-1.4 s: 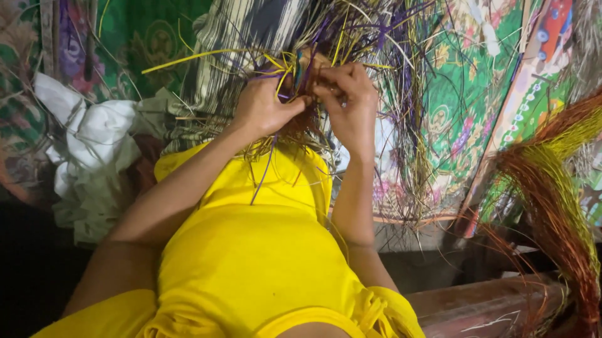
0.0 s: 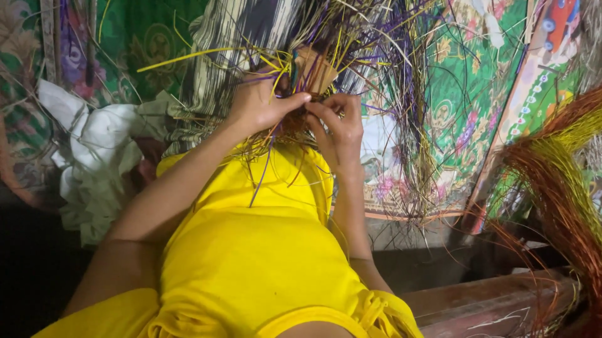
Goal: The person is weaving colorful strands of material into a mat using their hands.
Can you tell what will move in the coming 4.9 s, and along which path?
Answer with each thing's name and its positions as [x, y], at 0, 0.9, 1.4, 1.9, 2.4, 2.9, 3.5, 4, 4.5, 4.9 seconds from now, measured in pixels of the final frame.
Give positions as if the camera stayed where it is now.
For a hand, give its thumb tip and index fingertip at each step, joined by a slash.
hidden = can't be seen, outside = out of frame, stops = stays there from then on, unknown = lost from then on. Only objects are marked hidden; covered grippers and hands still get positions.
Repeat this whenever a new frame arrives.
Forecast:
colorful woven strand piece on a cardboard form: [303, 86] [306, 91] [295, 84] [283, 83] [299, 89] [291, 82] [288, 87] [300, 88] [326, 93] [331, 95]
left hand: [304, 103]/[281, 92] [310, 104]/[285, 89] [300, 100]/[267, 81] [286, 105]/[265, 82] [287, 105]/[266, 80] [290, 104]/[274, 83] [298, 102]/[264, 83] [313, 110]/[283, 90] [324, 123]/[306, 98] [321, 102]/[315, 96]
right hand: [310, 114]/[309, 109] [301, 132]/[299, 138] [313, 129]/[309, 130] [305, 124]/[305, 122] [337, 93]/[331, 91] [314, 63]/[316, 44] [306, 155]/[304, 156] [323, 105]/[327, 104] [255, 152]/[259, 144] [344, 108]/[370, 94]

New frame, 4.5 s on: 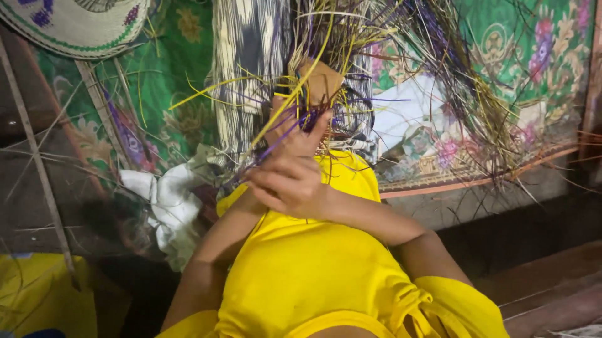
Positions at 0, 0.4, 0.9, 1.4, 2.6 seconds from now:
colorful woven strand piece on a cardboard form: [315, 101] [322, 101] [330, 95] [307, 98] [252, 107]
left hand: [336, 124]/[311, 108] [315, 111]/[308, 107] [324, 100]/[314, 93] [293, 93]/[286, 91] [230, 106]/[231, 108]
right hand: [252, 185]/[253, 177] [340, 108]/[360, 84] [463, 39]/[461, 31] [396, 135]/[388, 119] [266, 130]/[272, 104]

